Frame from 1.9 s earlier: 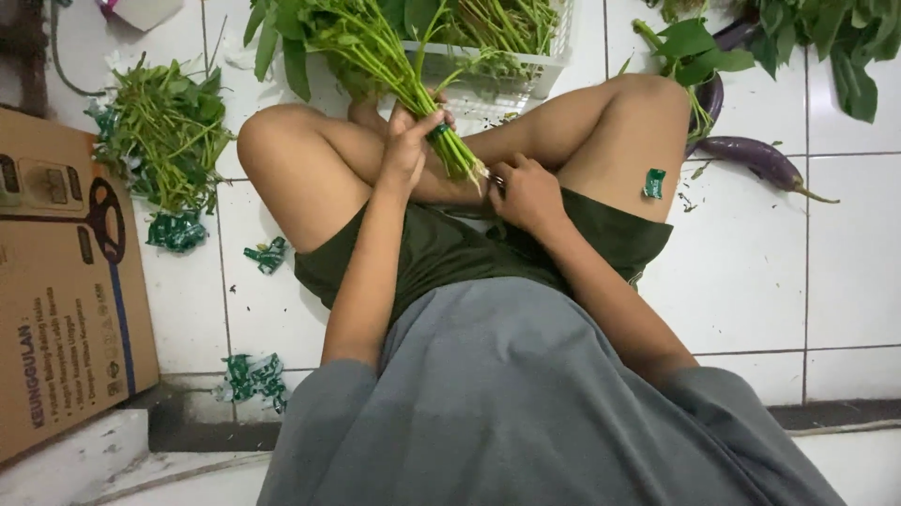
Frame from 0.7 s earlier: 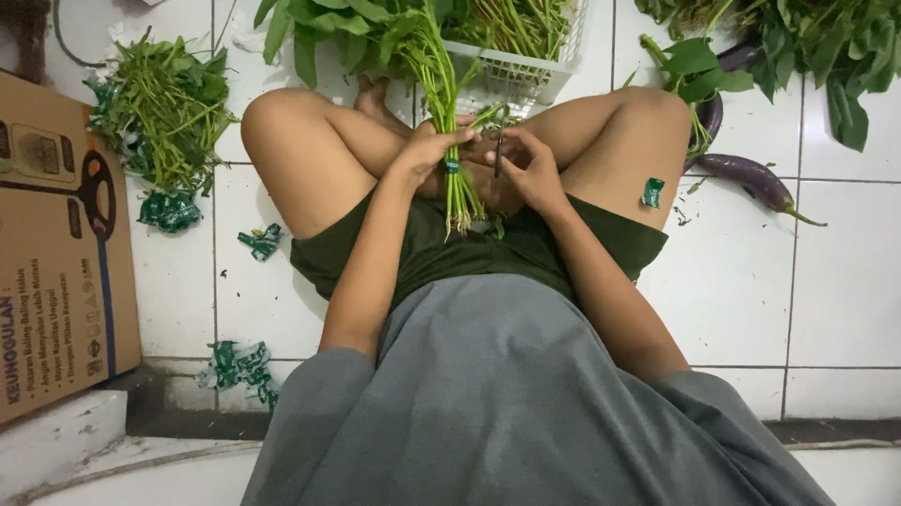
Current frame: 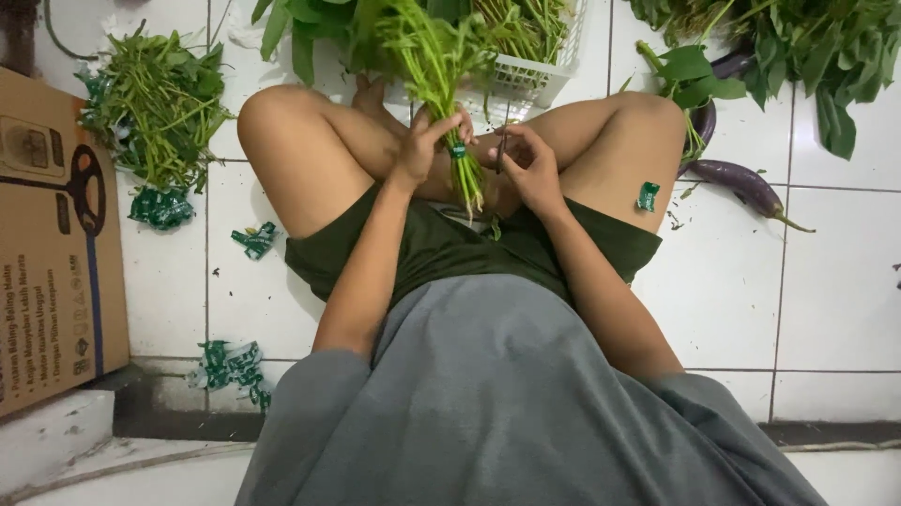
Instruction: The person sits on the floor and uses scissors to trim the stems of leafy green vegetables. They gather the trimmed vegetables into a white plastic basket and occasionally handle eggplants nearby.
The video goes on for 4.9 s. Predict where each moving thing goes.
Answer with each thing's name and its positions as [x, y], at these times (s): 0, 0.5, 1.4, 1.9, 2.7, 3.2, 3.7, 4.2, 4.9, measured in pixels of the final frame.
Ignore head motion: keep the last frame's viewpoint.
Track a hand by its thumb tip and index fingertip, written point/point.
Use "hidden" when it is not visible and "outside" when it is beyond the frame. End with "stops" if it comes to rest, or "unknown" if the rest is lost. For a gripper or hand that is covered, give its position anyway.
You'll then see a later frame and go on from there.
large bunch of water spinach: [432, 79] [406, 67] [392, 59] [387, 58] [388, 62] [394, 63] [393, 60] [405, 65] [429, 80]
scissors with dark handles: [501, 146] [479, 160] [461, 173] [456, 177] [471, 173] [466, 176] [486, 156] [497, 178] hidden
green printed tape band: [456, 150] [441, 124] [429, 125] [424, 122] [426, 125] [431, 128] [431, 127] [437, 131] [453, 140]
left hand: [458, 118]/[468, 81] [435, 87]/[436, 86] [404, 80]/[421, 85] [397, 80]/[417, 81] [398, 81]/[422, 84] [402, 84]/[425, 84] [403, 85]/[427, 89] [428, 82]/[439, 95] [451, 101]/[461, 106]
right hand: [492, 155]/[499, 133] [481, 182]/[485, 166] [470, 189]/[473, 180] [462, 191]/[466, 177] [480, 187]/[486, 178] [472, 189]/[480, 181] [491, 165]/[493, 148] [517, 194]/[507, 181] [481, 142]/[475, 147]

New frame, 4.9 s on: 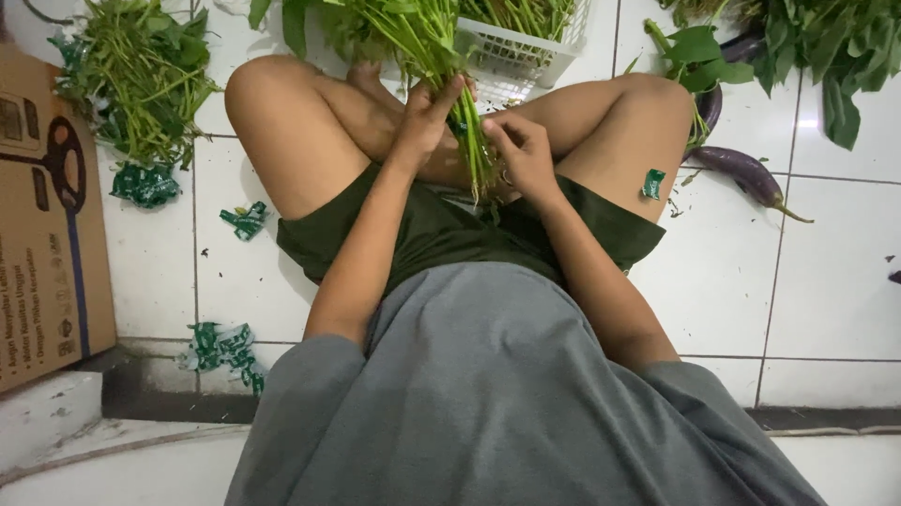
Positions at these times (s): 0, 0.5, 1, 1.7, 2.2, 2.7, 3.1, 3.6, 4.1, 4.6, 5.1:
large bunch of water spinach: [436, 59] [441, 68] [417, 65] [271, 73] [282, 70] [358, 49] [346, 64] [342, 59] [420, 34] outside outside
green printed tape band: [459, 124] [462, 134] [506, 104] [427, 96] [441, 90] [454, 85] hidden hidden hidden [437, 153] [437, 153]
left hand: [458, 82]/[469, 88] [477, 95]/[474, 98] [438, 70]/[453, 97] [298, 68]/[298, 40] [335, 93]/[321, 57] [404, 89]/[385, 80] [377, 87]/[363, 72] [380, 87]/[367, 81] [462, 65]/[436, 71] [532, 5]/outside outside
right hand: [488, 126]/[481, 132] [488, 129]/[486, 138] [524, 107]/[513, 116] [425, 103]/[424, 92] [453, 134]/[426, 123] [459, 100]/[461, 95] [431, 140]/[433, 131] [439, 114]/[451, 100] [439, 110]/[443, 63] [536, 23]/outside outside

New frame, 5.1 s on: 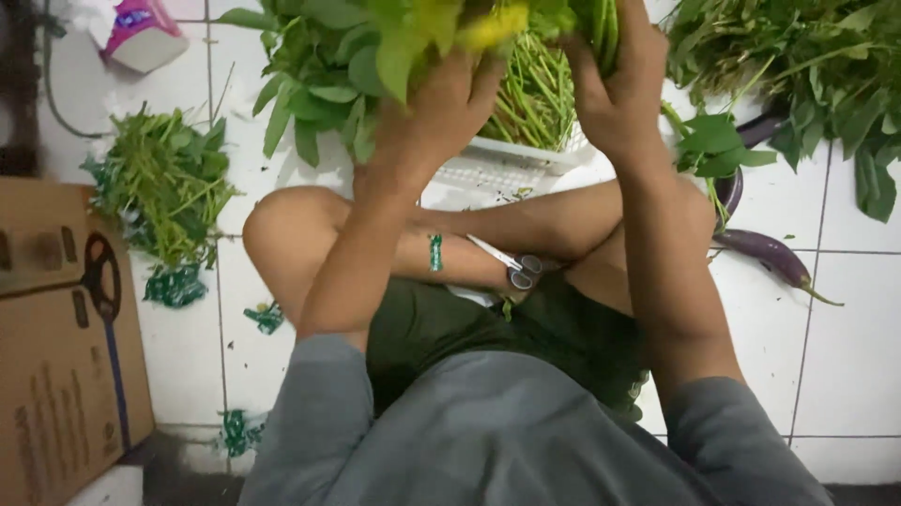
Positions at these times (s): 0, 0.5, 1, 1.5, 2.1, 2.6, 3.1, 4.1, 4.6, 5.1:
large bunch of water spinach: [577, 17] outside outside [553, 6] hidden hidden hidden hidden hidden hidden
scissors with dark handles: [510, 261] [510, 261] [510, 261] [510, 261] [510, 261] [488, 244] [491, 244] [476, 259] stops
thin bunch of water spinach with yellow leaves: [486, 25] [482, 1] outside outside [494, 55] [439, 138] [411, 172] [442, 183] stops
green printed tape band: hidden hidden hidden hidden [496, 114] [443, 186] [410, 229] [466, 236] [466, 238] [465, 227]
left hand: [435, 56]/[442, 34] [472, 33]/outside [498, 9]/outside [501, 8]/outside [498, 89]/[518, 50] [460, 161]/[459, 140] [408, 211]/[426, 193] [463, 229]/[458, 214] [466, 231]/[462, 214] [457, 223]/[457, 199]
right hand: [569, 36]/outside [547, 54]/outside [566, 26]/outside [580, 34]/outside [508, 126]/[485, 140] [494, 244]/[497, 237] [500, 274]/[503, 264] [465, 248]/[472, 248] [473, 243]/[478, 248] [477, 242]/[479, 240]

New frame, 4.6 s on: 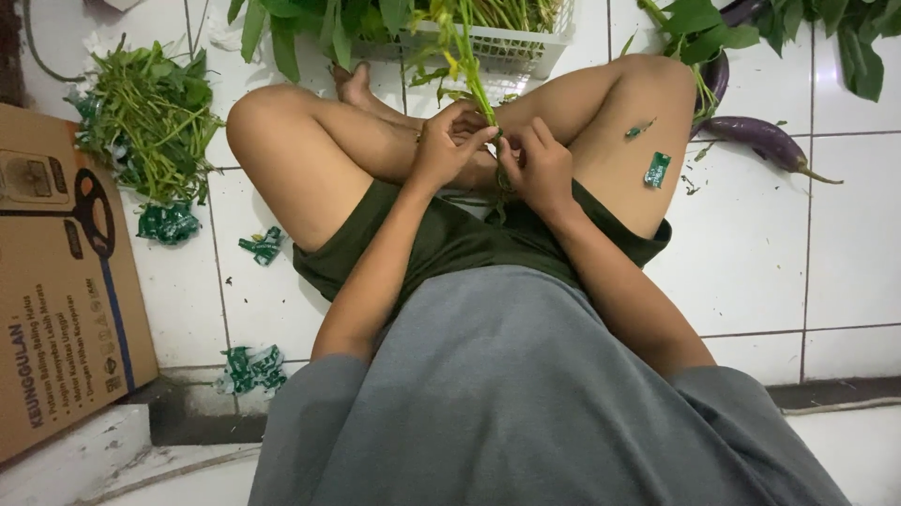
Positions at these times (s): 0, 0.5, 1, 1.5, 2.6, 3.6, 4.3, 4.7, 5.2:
thin bunch of water spinach with yellow leaves: [472, 77] [471, 74] [424, 61] [418, 63] [425, 63] stops
green printed tape band: [496, 136] [490, 128] [449, 100] [441, 103] [448, 105] [456, 108] stops
left hand: [494, 130]/[487, 113] [482, 124]/[480, 96] [439, 99]/[432, 71] [432, 98]/[428, 69] [441, 100]/[441, 83] [448, 106]/[441, 83] [453, 113]/[444, 78] [450, 113]/[445, 83] [445, 103]/[445, 83]
right hand: [505, 137]/[511, 142] [511, 135]/[512, 133] [507, 175]/[510, 154] [509, 175]/[515, 164] [498, 180]/[493, 171] [497, 177]/[493, 168] [499, 172]/[498, 154] [503, 177]/[501, 169] [503, 176]/[501, 169]

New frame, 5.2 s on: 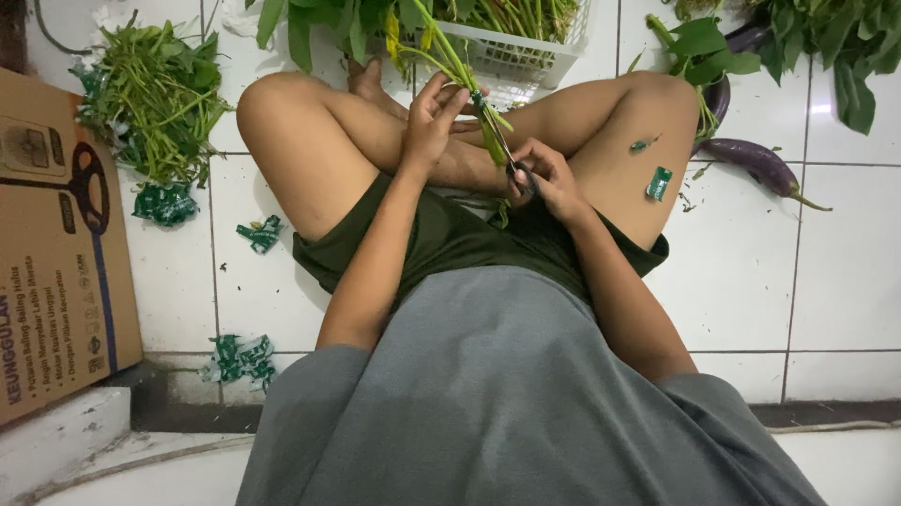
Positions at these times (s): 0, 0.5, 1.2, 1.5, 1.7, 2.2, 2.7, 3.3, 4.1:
right hand: [516, 174]/[514, 167] [518, 173]/[517, 166] [517, 172]/[517, 164] [506, 176]/[506, 162] [506, 179]/[502, 163] [514, 170]/[509, 164] [506, 179]/[505, 164] [506, 173]/[505, 160] [516, 162]/[514, 136]

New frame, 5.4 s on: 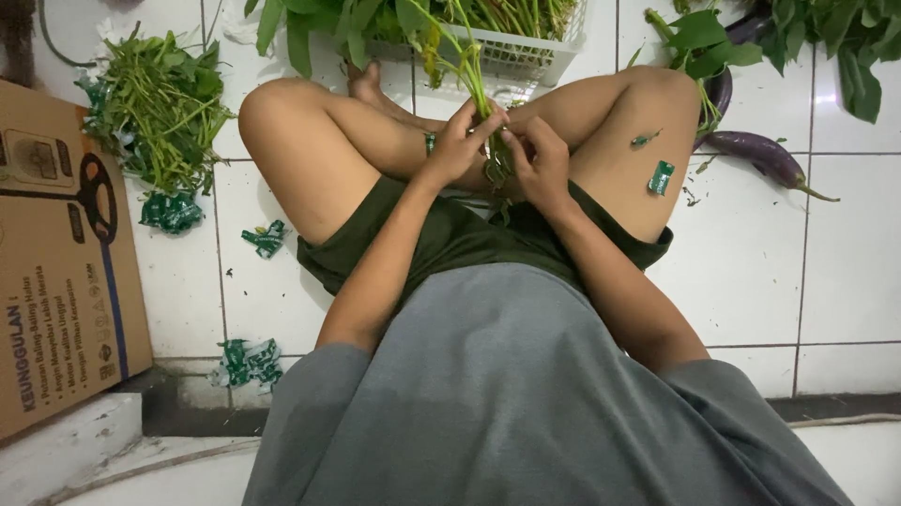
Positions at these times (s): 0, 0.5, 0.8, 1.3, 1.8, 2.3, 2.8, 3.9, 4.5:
thin bunch of water spinach with yellow leaves: [474, 82] [460, 74] [453, 71] [567, 88] [687, 118] outside outside hidden hidden
green printed tape band: [498, 131] [524, 121] [510, 134] [593, 154] [646, 188] hidden hidden [642, 144] [642, 144]
left hand: [497, 118]/[498, 117] [463, 109]/[481, 110] [473, 99]/[480, 93] [567, 113]/[589, 109] [685, 138]/[697, 126] outside outside outside outside
right hand: [504, 132]/[505, 128] [543, 119]/[537, 124] [523, 131]/[521, 122] [615, 159]/[624, 156] [676, 197]/[712, 201] [691, 44]/[720, 10] outside outside outside

